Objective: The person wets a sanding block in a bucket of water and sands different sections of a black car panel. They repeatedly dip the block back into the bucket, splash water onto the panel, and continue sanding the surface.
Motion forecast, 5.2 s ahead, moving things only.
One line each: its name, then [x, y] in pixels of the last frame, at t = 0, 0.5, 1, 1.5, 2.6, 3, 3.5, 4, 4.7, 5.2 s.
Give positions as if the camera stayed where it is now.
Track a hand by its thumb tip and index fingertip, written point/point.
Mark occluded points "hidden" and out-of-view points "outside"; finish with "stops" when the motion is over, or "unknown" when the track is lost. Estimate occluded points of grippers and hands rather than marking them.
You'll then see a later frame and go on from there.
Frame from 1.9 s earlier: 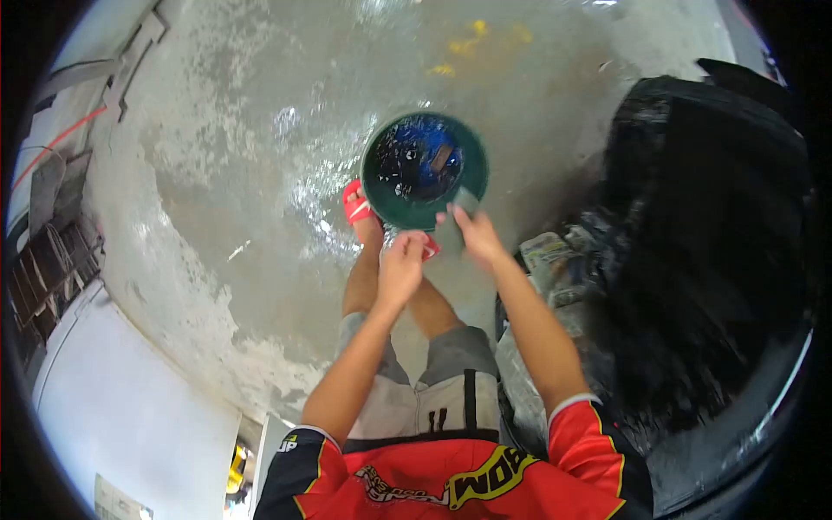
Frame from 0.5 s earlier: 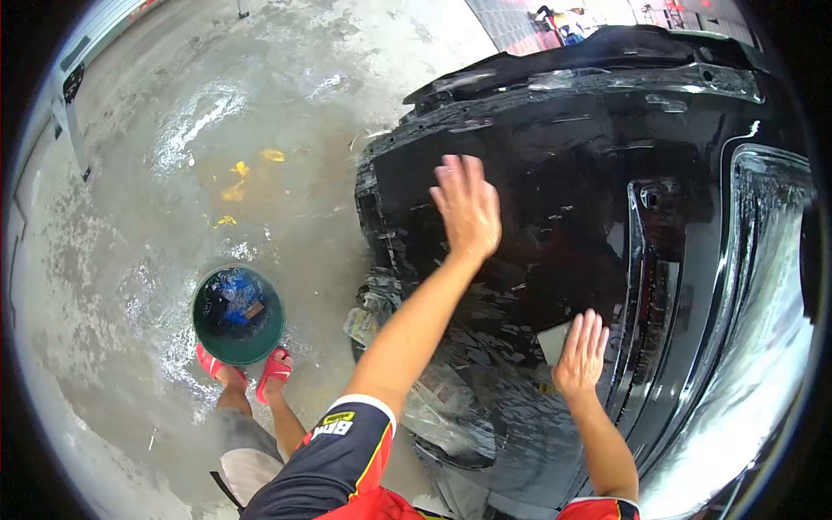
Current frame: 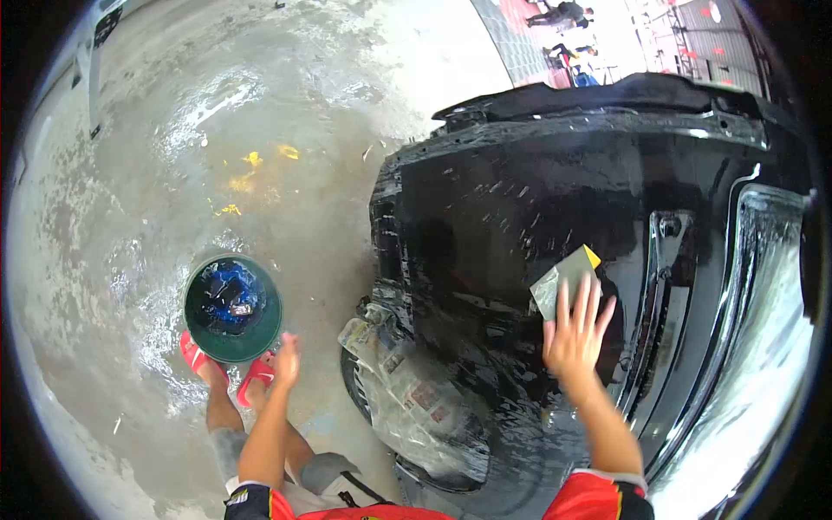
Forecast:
grey sandpaper-wrapped sanding block: [566, 282] [564, 212] [536, 217] [340, 267] [173, 367] [243, 324] [596, 286] [644, 206] [587, 298] [634, 196]
left hand: [287, 329]/[298, 331] [374, 340]/[374, 336] [497, 295]/[493, 270] [327, 251]/[333, 267] [179, 357]/[181, 354] [247, 319]/[248, 312] [605, 295]/[599, 256] [649, 225]/[652, 178] [587, 297]/[579, 256] [637, 226]/[639, 185]
right hand: [552, 308]/[570, 267] [551, 230]/[562, 192] [563, 217]/[563, 211] [355, 258]/[356, 261] [247, 310]/[250, 308] [304, 313]/[302, 327] [618, 367]/[631, 344] [591, 399]/[611, 377] stops

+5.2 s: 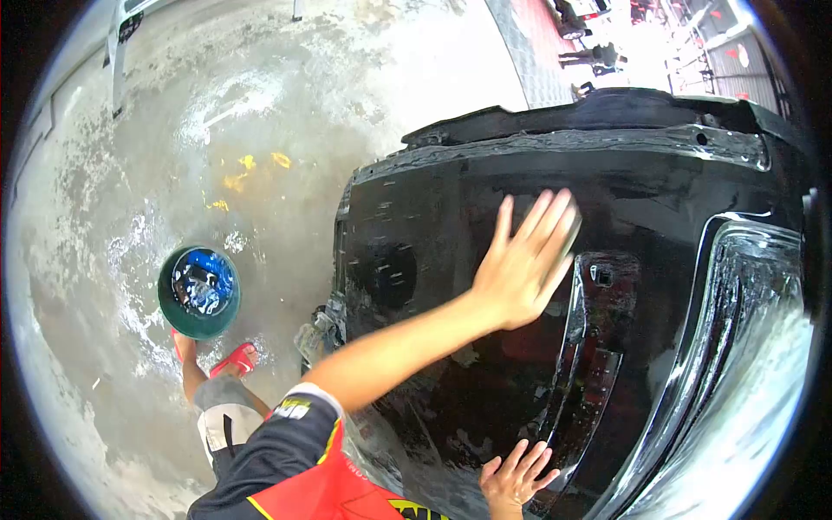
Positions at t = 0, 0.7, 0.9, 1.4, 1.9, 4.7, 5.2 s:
grey sandpaper-wrapped sanding block: [559, 231] [425, 358] [423, 205] [312, 339] [249, 379] hidden hidden
left hand: [560, 268]/[566, 218] [445, 340]/[434, 302] [436, 219]/[421, 183] [299, 337]/[317, 325] [231, 370]/[240, 367] unknown
right hand: [501, 457]/[527, 439] [501, 457]/[530, 439] [499, 458]/[531, 439] [491, 451]/[520, 438] [261, 362]/[264, 364] unknown

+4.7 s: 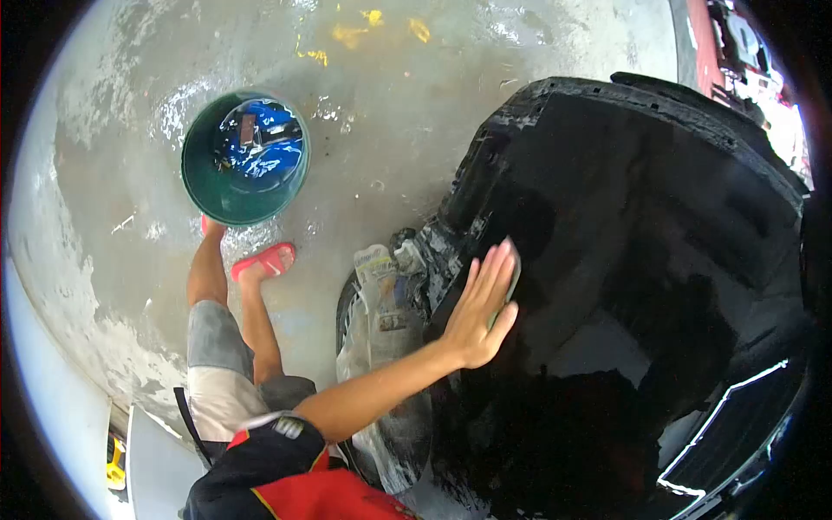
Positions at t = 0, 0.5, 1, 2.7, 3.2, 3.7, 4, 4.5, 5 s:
grey sandpaper-wrapped sanding block: hidden hidden [479, 262] [482, 251] [516, 240] [558, 226] [584, 229] [503, 379] [492, 369]

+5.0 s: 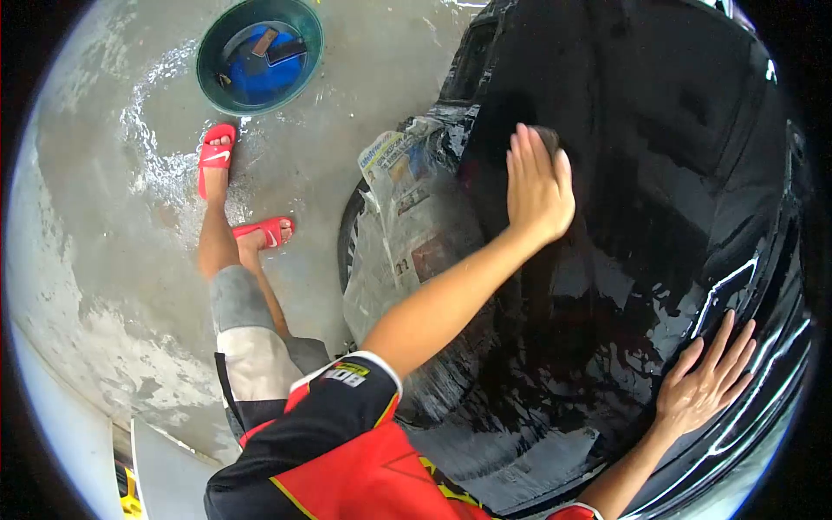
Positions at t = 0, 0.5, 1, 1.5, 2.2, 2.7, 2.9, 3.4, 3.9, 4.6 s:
grey sandpaper-wrapped sanding block: [545, 147] [493, 137] [501, 248] [513, 165] [148, 67] outside [469, 7] [745, 251] [677, 364] [595, 414]
left hand: [564, 154]/[527, 126] [514, 131]/[483, 118] [517, 255]/[490, 227] [527, 168]/[503, 142] [147, 60]/[164, 61] outside [690, 121]/[690, 118] [753, 276]/[755, 219] [680, 380]/[698, 331] [601, 419]/[619, 381]
right hand: [709, 334]/[736, 306] [708, 335]/[736, 306] [707, 333]/[736, 306] [710, 328]/[737, 300] [271, 87]/[275, 86] [380, 19]/[365, 16] [760, 153]/[763, 128] [509, 491]/[526, 489] stops

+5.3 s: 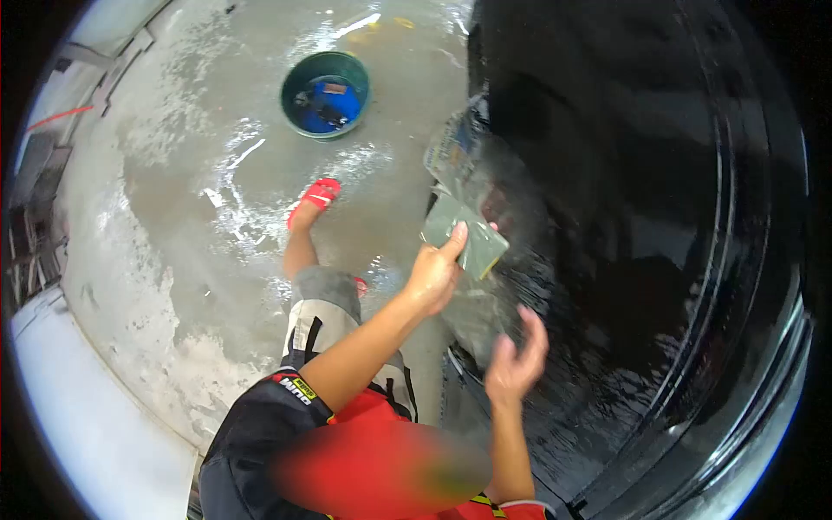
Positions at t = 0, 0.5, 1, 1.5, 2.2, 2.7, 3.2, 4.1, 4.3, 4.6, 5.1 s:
grey sandpaper-wrapped sanding block: [464, 238] [320, 172] [341, 106] [315, 86] [621, 380] [624, 380] [642, 274] [541, 208] [551, 273] [538, 227] [508, 155]
left hand: [463, 220]/[481, 217] [320, 160]/[329, 167] [292, 146]/[298, 152] [274, 97]/[288, 99] [377, 234]/[390, 248] [337, 234]/[347, 247] [360, 233]/[368, 246] [354, 250]/[363, 262] [367, 263]/[372, 276] [358, 243]/[370, 256] [378, 203]/[387, 218]
right hand: [506, 333]/[529, 310] [360, 183]/[345, 172] [340, 107]/[345, 99] [313, 97]/[309, 93] [620, 377]/[657, 359] [620, 385]/[656, 366] [641, 297]/[675, 257] [554, 224]/[560, 182] [559, 288]/[570, 250] [546, 244]/[552, 206] [521, 171]/[521, 135]

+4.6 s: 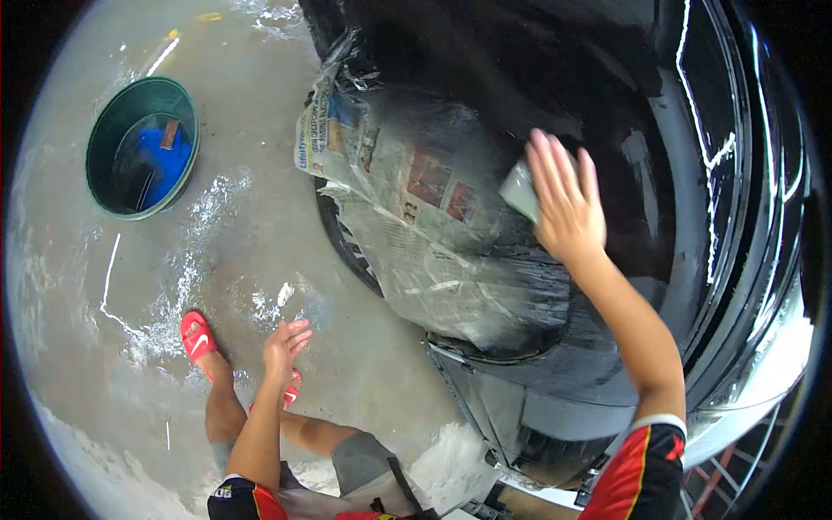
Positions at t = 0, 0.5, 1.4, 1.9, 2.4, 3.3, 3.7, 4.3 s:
grey sandpaper-wrapped sanding block: [530, 187] [444, 103] [603, 364] [523, 393] [145, 123] [700, 142] [570, 391] [582, 383]
left hand: [281, 316]/[303, 320] [276, 252]/[296, 264] [293, 167]/[305, 181] [115, 164]/[126, 149] [101, 160]/[106, 169] [114, 154]/[107, 142] [141, 67]/[133, 65] [629, 300]/[663, 302]
right hand: [549, 203]/[541, 152] [473, 119]/[456, 69] [589, 349]/[621, 353] [519, 371]/[546, 373] [144, 133]/[150, 133] [699, 141]/[724, 154] [574, 377]/[592, 388] [577, 374]/[598, 391]

